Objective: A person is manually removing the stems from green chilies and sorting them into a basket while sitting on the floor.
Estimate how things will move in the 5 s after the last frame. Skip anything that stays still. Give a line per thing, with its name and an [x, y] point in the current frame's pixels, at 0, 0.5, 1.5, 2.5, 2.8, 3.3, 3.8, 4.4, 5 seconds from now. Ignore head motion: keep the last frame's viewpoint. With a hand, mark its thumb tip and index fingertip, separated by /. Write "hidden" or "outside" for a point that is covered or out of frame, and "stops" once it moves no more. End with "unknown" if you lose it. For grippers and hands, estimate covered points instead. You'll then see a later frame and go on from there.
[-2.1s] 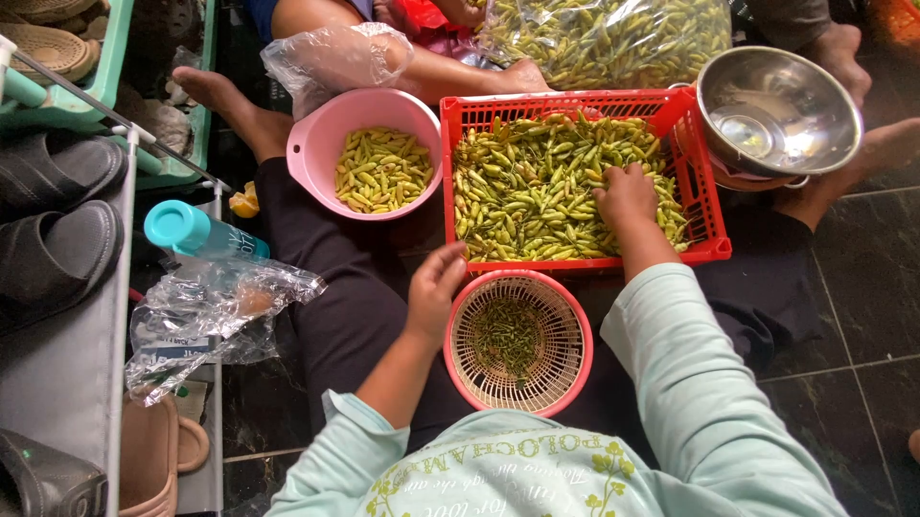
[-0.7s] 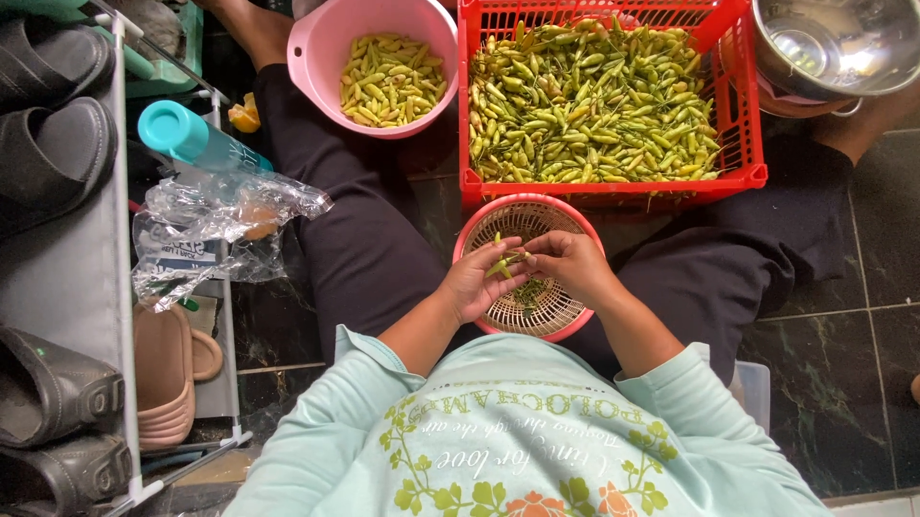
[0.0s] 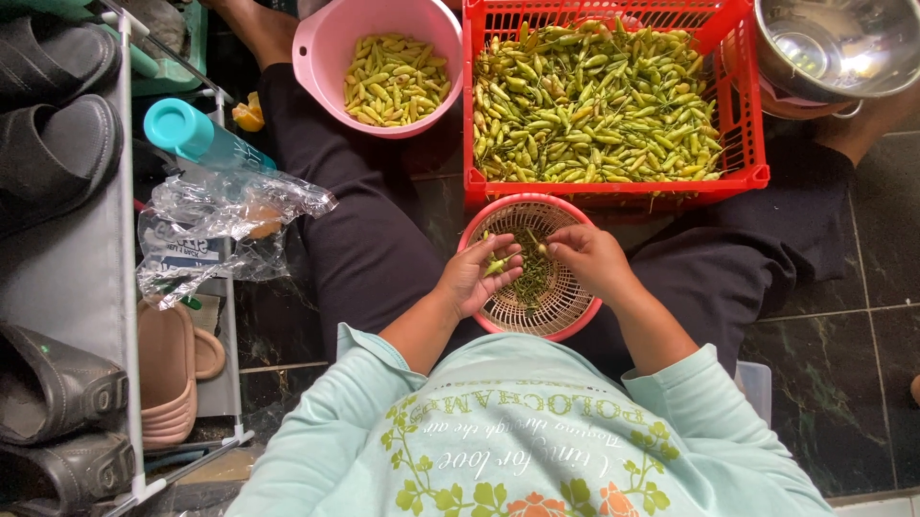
small handful of green chilies: [496, 266] [497, 259] [522, 269] [504, 273] [500, 262] [500, 265] [521, 276] [389, 83] hidden
left hand: [491, 234]/[507, 236] [513, 257]/[516, 249] [525, 278]/[528, 263] [510, 254]/[511, 251] [498, 242]/[513, 236] [485, 231]/[524, 243] [530, 273]/[527, 268] [379, 25]/[356, 43] [500, 185]/[495, 169]
right hand: [548, 257]/[546, 248] [529, 270]/[533, 265] [542, 237]/[546, 232] [540, 266]/[551, 262] [514, 273]/[515, 266] [503, 277]/[511, 273] [541, 262]/[539, 263] [540, 263]/[535, 260] [564, 49]/[553, 28]

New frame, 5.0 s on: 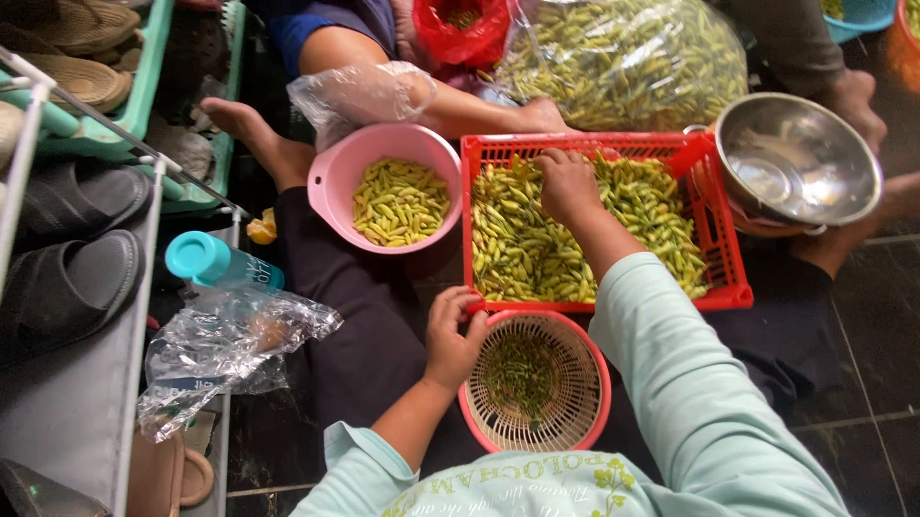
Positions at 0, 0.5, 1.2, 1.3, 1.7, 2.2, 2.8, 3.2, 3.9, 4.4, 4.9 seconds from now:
handful of green chilies: hidden [539, 211] [495, 379] [495, 396] [515, 418] [517, 426] [508, 416] [500, 403] [506, 420] [498, 409] [494, 398]
left hand: [487, 314]/[482, 298] [494, 319]/[490, 308] [475, 353]/[497, 346] [477, 363]/[501, 357] [507, 385]/[536, 388] [526, 405]/[534, 405] [524, 403]/[526, 395] [515, 398]/[516, 389] [529, 418]/[527, 407] [517, 392]/[511, 391] [499, 374]/[495, 382]
right hand: [546, 179]/[536, 161] [534, 221]/[534, 205] [502, 404]/[492, 376] [509, 409]/[497, 383] [545, 402]/[541, 391] [533, 403]/[534, 400] [536, 408]/[533, 400] [520, 416]/[528, 412] [509, 404]/[510, 398] [512, 407]/[508, 399] [525, 401]/[525, 399]

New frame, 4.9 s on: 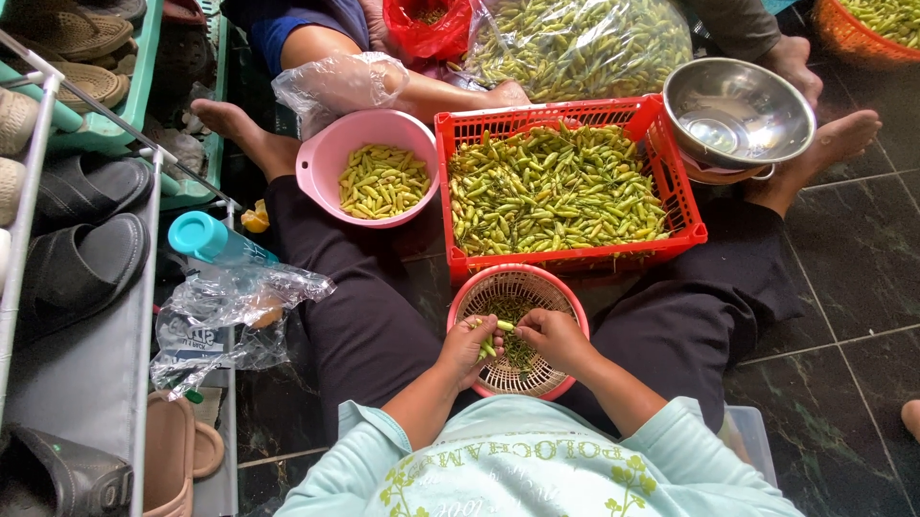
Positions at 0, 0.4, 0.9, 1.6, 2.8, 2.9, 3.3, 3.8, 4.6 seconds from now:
left hand: [493, 315]/[491, 324] [488, 316]/[490, 322] [473, 306]/[494, 302] [500, 320]/[499, 327] [501, 322]/[502, 323] [500, 321]/[504, 324] [473, 306]/[482, 307] [490, 321]/[494, 319] [472, 304]/[496, 302]
right hand: [519, 336]/[518, 335] [513, 345]/[515, 354] [491, 348]/[492, 338] [512, 320]/[511, 317] [508, 317]/[507, 322] [514, 315]/[513, 320] [504, 342]/[508, 330] [508, 329]/[510, 325] [489, 343]/[492, 339]

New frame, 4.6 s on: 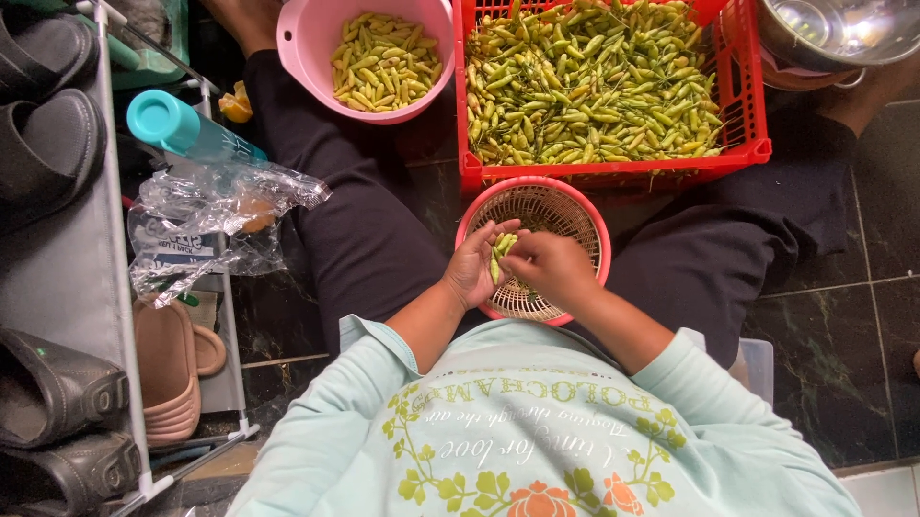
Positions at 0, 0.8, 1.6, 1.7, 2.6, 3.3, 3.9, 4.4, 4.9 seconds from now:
handful of green chilies: [500, 256] [508, 259] [380, 82] hidden hidden hidden hidden hidden hidden
handful of green chilies: hidden hidden hidden hidden [568, 88] [606, 63] [508, 231] [511, 267] [506, 270]
left hand: [490, 221]/[516, 221] [523, 245]/[518, 239] [342, 22]/[371, 35] [329, 5]/[330, 20] [516, 208]/[522, 202] [507, 146]/[532, 135] [496, 201]/[519, 194] [509, 238]/[531, 242] [510, 239]/[523, 248]
right hand: [507, 266]/[511, 260] [528, 238]/[529, 239] [538, 245]/[533, 241] [537, 239]/[534, 235] [540, 111]/[556, 89] [593, 69]/[599, 61] [529, 230]/[508, 207] [530, 244]/[533, 243] [517, 244]/[525, 242]

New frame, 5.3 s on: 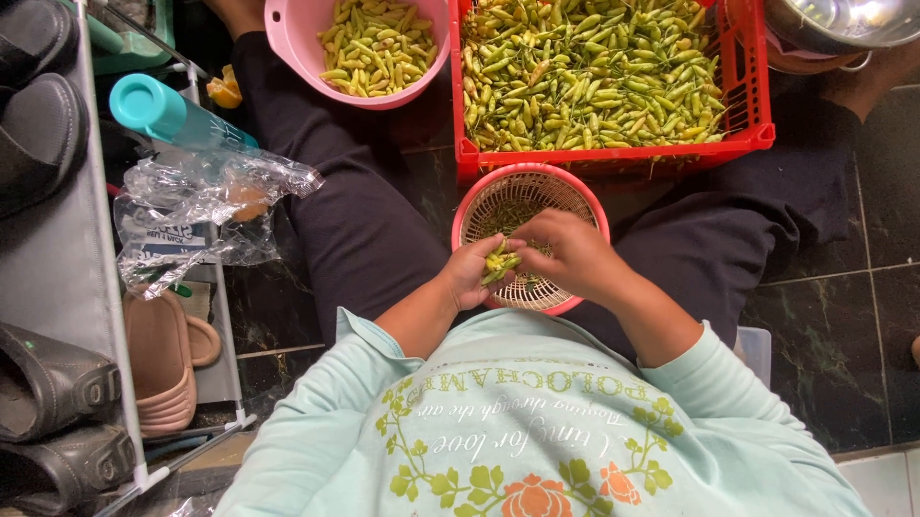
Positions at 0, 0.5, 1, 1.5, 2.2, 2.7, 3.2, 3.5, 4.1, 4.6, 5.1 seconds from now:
handful of green chilies: [499, 264] [508, 261] [513, 279] [511, 285] [496, 261] [491, 258] [507, 254] [504, 240] [497, 247] [500, 251] [492, 242]
left hand: [497, 234]/[519, 243] [513, 233]/[520, 245] [526, 257]/[530, 267] [524, 277]/[521, 270] [500, 228]/[508, 238] [493, 226]/[506, 235] [506, 228]/[514, 239] [515, 252]/[515, 241] [511, 238]/[511, 236] [497, 228]/[503, 233] [484, 220]/[501, 221]
right hand: [522, 256]/[516, 240] [526, 248]/[535, 248] [538, 229]/[539, 242] [500, 264]/[504, 257] [512, 254]/[508, 243] [508, 258]/[506, 254] [532, 241]/[537, 239] [533, 244]/[533, 250] [529, 251]/[528, 251] [535, 228]/[531, 224] [501, 256]/[506, 243]

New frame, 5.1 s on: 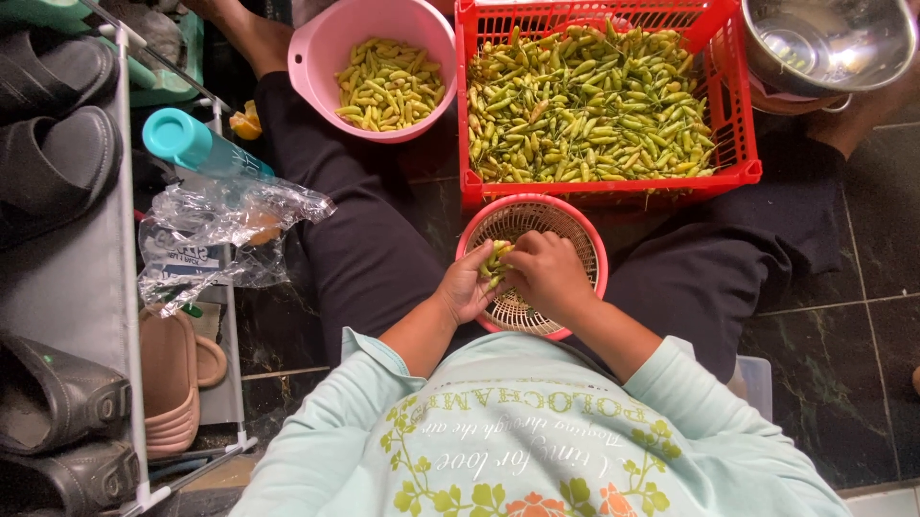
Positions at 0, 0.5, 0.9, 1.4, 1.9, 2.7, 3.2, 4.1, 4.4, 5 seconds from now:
handful of green chilies: [494, 263] [497, 262] [505, 278] [498, 257] [501, 259] [510, 269] [506, 264] [495, 251] [494, 253] [395, 62]
left hand: [487, 241]/[504, 243] [490, 243]/[507, 241] [520, 264]/[518, 260] [491, 238]/[495, 235] [492, 241]/[497, 237] [509, 254]/[514, 250] [500, 244]/[506, 245] [491, 236]/[502, 230] [490, 237]/[503, 234] [399, 39]/[422, 39]
right hand: [503, 276]/[508, 263] [512, 280]/[520, 272] [534, 259]/[536, 254] [525, 252]/[527, 255] [525, 253]/[525, 255] [523, 250]/[523, 245] [537, 244]/[534, 228] [502, 268]/[505, 263] [494, 274]/[499, 270] [560, 238]/[558, 237]

